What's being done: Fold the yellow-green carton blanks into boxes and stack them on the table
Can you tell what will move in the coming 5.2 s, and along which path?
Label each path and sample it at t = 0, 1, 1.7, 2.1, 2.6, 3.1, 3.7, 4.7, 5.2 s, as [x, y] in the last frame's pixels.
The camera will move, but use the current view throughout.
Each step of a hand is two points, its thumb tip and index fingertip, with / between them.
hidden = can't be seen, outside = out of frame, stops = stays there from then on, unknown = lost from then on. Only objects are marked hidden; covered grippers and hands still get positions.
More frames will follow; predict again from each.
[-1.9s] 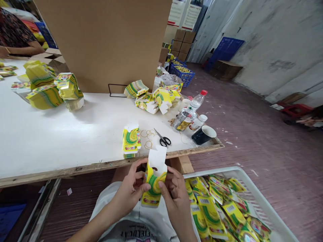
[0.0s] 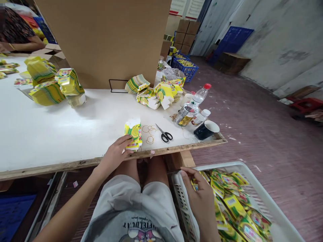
yellow-green carton: [133, 134] [164, 193] [163, 191] [164, 182] [165, 205] [162, 191] [166, 195] hidden hidden
yellow-green carton: hidden [133, 132] [133, 132] [133, 132] [133, 132] [133, 132] [133, 132] [155, 166] [153, 174]
left hand: [132, 146]/[135, 140] [167, 204]/[170, 205] [164, 187]/[169, 194] [163, 183]/[159, 165] [165, 205]/[159, 186] [160, 185]/[166, 174] [167, 192]/[170, 174] [152, 177]/[151, 157] [152, 180]/[155, 183]
right hand: [182, 171]/[181, 169] [170, 194]/[169, 182] [171, 187]/[173, 176] [170, 181]/[171, 174] [173, 186]/[168, 196] [177, 181]/[167, 174] [174, 180]/[169, 172] [160, 176]/[159, 173] [157, 180]/[160, 164]

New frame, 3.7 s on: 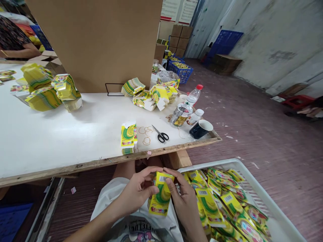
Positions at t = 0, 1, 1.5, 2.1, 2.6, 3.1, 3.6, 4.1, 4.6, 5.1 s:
yellow-green carton: [129, 134] [150, 166] [148, 174] [144, 186] [143, 181] [152, 172] [152, 189] [151, 185] [159, 189] [172, 197]
left hand: [162, 190]/[165, 173] [147, 177]/[147, 157] [148, 180]/[152, 183] [142, 177]/[153, 192] [145, 173]/[150, 179] [150, 177]/[146, 157] [152, 190]/[151, 163] [150, 182]/[154, 167] [160, 187]/[161, 170] [128, 148]/[131, 143]
right hand: [168, 179]/[164, 171] [156, 175]/[155, 173] [153, 180]/[156, 164] [155, 181]/[156, 183] [151, 179]/[157, 162] [160, 175]/[162, 163] [163, 174]/[159, 170] [157, 176]/[157, 168] [162, 177]/[161, 166] [194, 177]/[195, 172]

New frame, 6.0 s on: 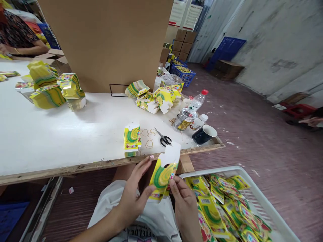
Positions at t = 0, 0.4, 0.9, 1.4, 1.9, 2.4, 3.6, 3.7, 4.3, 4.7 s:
yellow-green carton: [164, 173] [158, 182] [156, 186] [154, 184] [162, 180] [161, 196] hidden hidden [233, 209] [233, 209]
yellow-green carton: [132, 136] [132, 136] [132, 136] [132, 136] [132, 136] [132, 136] [132, 136] [133, 137] [162, 171] [158, 177]
left hand: [154, 185]/[154, 165] [157, 183]/[163, 178] [159, 193]/[164, 195] [156, 174]/[158, 180] [158, 187]/[156, 164] [162, 200]/[160, 171] [135, 155]/[136, 141] [130, 150]/[132, 143] [151, 181]/[155, 168] [150, 182]/[158, 179]
right hand: [168, 180]/[164, 177] [163, 184]/[163, 170] [162, 184]/[158, 187] [165, 182]/[169, 168] [169, 182]/[170, 170] [171, 180]/[168, 172] [204, 182]/[207, 178] [195, 182]/[195, 178] [165, 177]/[164, 174] [160, 183]/[162, 166]

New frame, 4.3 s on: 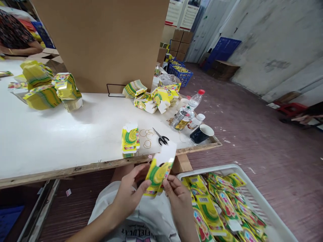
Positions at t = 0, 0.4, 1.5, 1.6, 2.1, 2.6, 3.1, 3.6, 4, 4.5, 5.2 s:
yellow-green carton: [159, 171] [156, 177] [152, 184] [150, 186] [151, 185] [159, 176] [160, 203] [159, 195] [158, 192] [161, 196] [164, 184]
left hand: [149, 182]/[153, 169] [149, 183]/[156, 179] [152, 185]/[158, 183] [147, 180]/[153, 182] [152, 178]/[155, 178] [154, 182]/[152, 161] [157, 212]/[159, 187] [155, 195]/[159, 176] [155, 192]/[158, 170] [159, 196]/[161, 175] [155, 184]/[160, 179]
right hand: [163, 178]/[162, 174] [158, 183]/[160, 166] [154, 187]/[151, 182] [154, 188]/[150, 183] [159, 184]/[162, 172] [165, 181]/[166, 172] [168, 187]/[161, 193] [174, 188]/[163, 175] [160, 183]/[162, 171] [170, 178]/[164, 174] [168, 184]/[167, 182]

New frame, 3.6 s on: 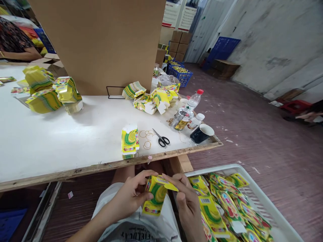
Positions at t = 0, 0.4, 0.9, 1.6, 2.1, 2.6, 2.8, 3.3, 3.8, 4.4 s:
yellow-green carton: [156, 195] [156, 192] [158, 196] [160, 183] [163, 190] [230, 215] stops
yellow-green carton: [130, 139] [130, 139] [130, 139] [130, 139] [130, 139] [131, 139] [153, 172] [151, 178] [150, 201] [158, 180]
left hand: [154, 195]/[158, 176] [154, 192]/[157, 171] [158, 196]/[160, 175] [153, 184]/[158, 180] [159, 188]/[163, 179] [127, 155]/[134, 153] [141, 188]/[152, 186] [149, 184]/[155, 182] [152, 191]/[159, 193] [153, 184]/[150, 169]
right hand: [173, 188]/[162, 175] [159, 183]/[162, 172] [169, 179]/[163, 175] [167, 184]/[165, 182] [175, 184]/[172, 175] [184, 179]/[180, 175] [165, 174]/[158, 174] [155, 185]/[159, 167] [158, 188]/[153, 186] [162, 182]/[162, 179]

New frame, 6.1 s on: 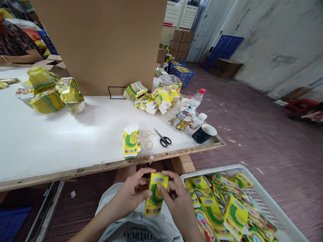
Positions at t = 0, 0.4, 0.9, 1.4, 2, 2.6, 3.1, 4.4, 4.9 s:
yellow-green carton: [156, 193] [162, 198] [185, 203] [211, 209] [211, 209] [211, 209] [211, 209] [211, 209] hidden
yellow-green carton: [131, 140] [131, 140] [132, 140] [155, 172] [149, 192] [156, 178] [154, 204] [160, 197] hidden
left hand: [153, 193]/[157, 173] [161, 195]/[162, 177] [129, 156]/[135, 152] [149, 182]/[151, 164] [151, 189]/[159, 191] [154, 183]/[152, 171] [152, 205]/[155, 181] [158, 190]/[159, 172] [130, 154]/[134, 148]
right hand: [159, 183]/[160, 174] [167, 182]/[165, 178] [181, 181]/[179, 179] [162, 179]/[161, 174] [157, 186]/[155, 184] [161, 182]/[160, 184] [166, 189]/[163, 202] [172, 182]/[171, 176] [166, 182]/[165, 179]

